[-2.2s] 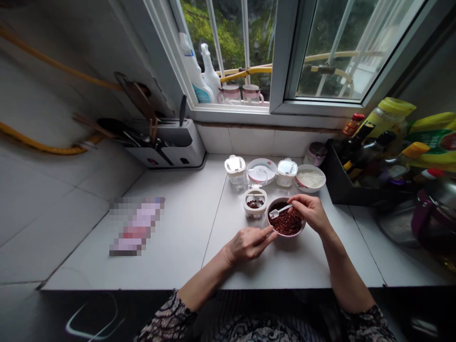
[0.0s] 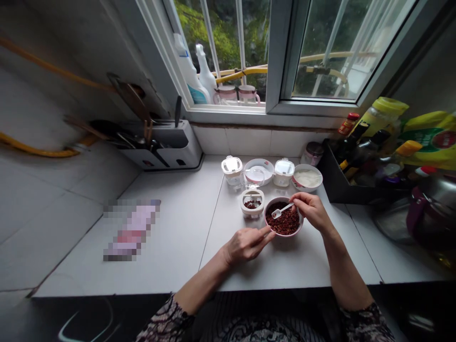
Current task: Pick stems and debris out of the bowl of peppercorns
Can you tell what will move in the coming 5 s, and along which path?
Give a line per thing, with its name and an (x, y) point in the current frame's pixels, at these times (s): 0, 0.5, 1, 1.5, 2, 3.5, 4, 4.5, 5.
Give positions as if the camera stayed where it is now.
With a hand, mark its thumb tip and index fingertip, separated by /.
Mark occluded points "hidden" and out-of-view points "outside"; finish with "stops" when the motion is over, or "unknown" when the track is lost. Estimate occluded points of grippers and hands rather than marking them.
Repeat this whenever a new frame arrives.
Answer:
small white plastic spoon: (283, 210) (272, 197) (270, 199) (278, 213) (278, 213) (279, 202) (262, 202) (286, 213) (283, 212)
right hand: (292, 200)/(289, 203) (285, 195)/(281, 194) (288, 201)/(278, 199) (287, 204)/(282, 209) (286, 204)/(281, 208) (290, 196)/(287, 196) (276, 209)/(267, 206) (293, 204)/(290, 207) (292, 202)/(290, 205)

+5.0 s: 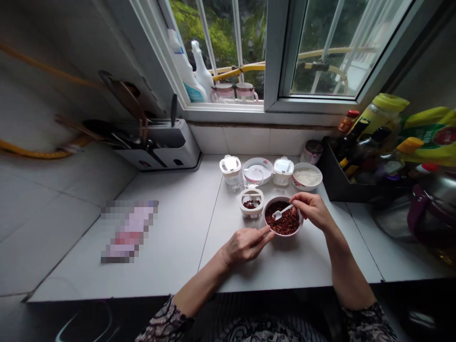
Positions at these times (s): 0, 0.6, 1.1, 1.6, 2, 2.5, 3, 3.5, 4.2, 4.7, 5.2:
small white plastic spoon: (283, 211) (280, 200) (261, 202) (281, 204) (278, 210) (279, 210) (278, 210) (279, 212) (280, 217) (281, 211) (283, 202)
left hand: (262, 238)/(276, 232) (264, 239)/(273, 233) (263, 238)/(275, 231) (262, 239)/(274, 232) (262, 240)/(274, 232) (262, 240)/(273, 233) (263, 239)/(273, 232) (263, 239)/(274, 232) (262, 240)/(274, 232) (263, 239)/(272, 233) (237, 217)/(244, 211)
right hand: (292, 201)/(290, 204) (291, 194)/(290, 195) (279, 206)/(268, 204) (294, 198)/(289, 199) (288, 203)/(282, 206) (289, 200)/(286, 202) (288, 202)/(284, 204) (289, 203)/(285, 206) (288, 207)/(284, 210) (291, 202)/(288, 204) (296, 195)/(293, 197)

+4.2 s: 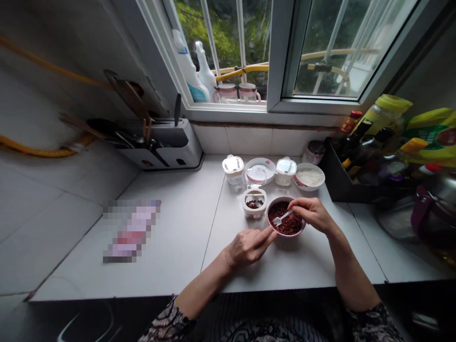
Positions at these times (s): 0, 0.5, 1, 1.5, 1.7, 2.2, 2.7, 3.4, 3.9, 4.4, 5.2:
small white plastic spoon: (283, 217) (284, 211) (286, 202) (263, 203) (265, 200) (285, 202) (282, 204) (282, 203) (283, 203) (279, 209) (284, 204)
left hand: (265, 240)/(277, 232) (266, 239)/(276, 233) (240, 217)/(248, 211) (248, 214)/(252, 204) (247, 211)/(251, 201) (250, 208)/(255, 200) (244, 208)/(256, 202) (244, 203)/(251, 201) (248, 210)/(252, 201) (268, 238)/(279, 230) (270, 242)/(280, 233)
right hand: (291, 207)/(287, 210) (294, 202)/(291, 204) (299, 195)/(296, 197) (276, 207)/(263, 205) (282, 204)/(269, 201) (297, 197)/(292, 198) (294, 199)/(288, 200) (294, 198)/(288, 199) (293, 198)/(288, 197) (289, 202)/(284, 205) (294, 196)/(292, 198)

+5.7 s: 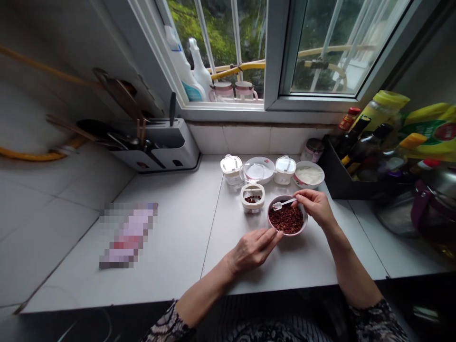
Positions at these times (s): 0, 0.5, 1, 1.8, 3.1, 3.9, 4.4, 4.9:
small white plastic spoon: (284, 203) (285, 202) (285, 202) (275, 188) (283, 210) (265, 194) (284, 205) (280, 209)
right hand: (294, 195)/(293, 196) (295, 194)/(293, 196) (296, 195)/(294, 195) (290, 187)/(285, 186) (291, 200)/(288, 203) (279, 197)/(272, 195) (295, 197)/(291, 199) (289, 200)/(284, 203)

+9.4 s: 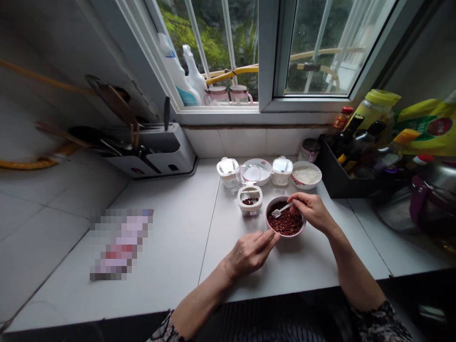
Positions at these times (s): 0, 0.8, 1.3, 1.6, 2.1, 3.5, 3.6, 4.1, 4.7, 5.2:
small white plastic spoon: (281, 210) (270, 192) (281, 203) (280, 211) (283, 206) (282, 212) (283, 210) (284, 208) (264, 195) (283, 202)
right hand: (292, 200)/(287, 204) (286, 190)/(281, 190) (294, 196)/(287, 197) (290, 202)/(284, 206) (293, 196)/(290, 199) (290, 200)/(286, 205) (292, 199)/(288, 203) (294, 197)/(291, 200) (278, 197)/(271, 194) (295, 192)/(292, 194)

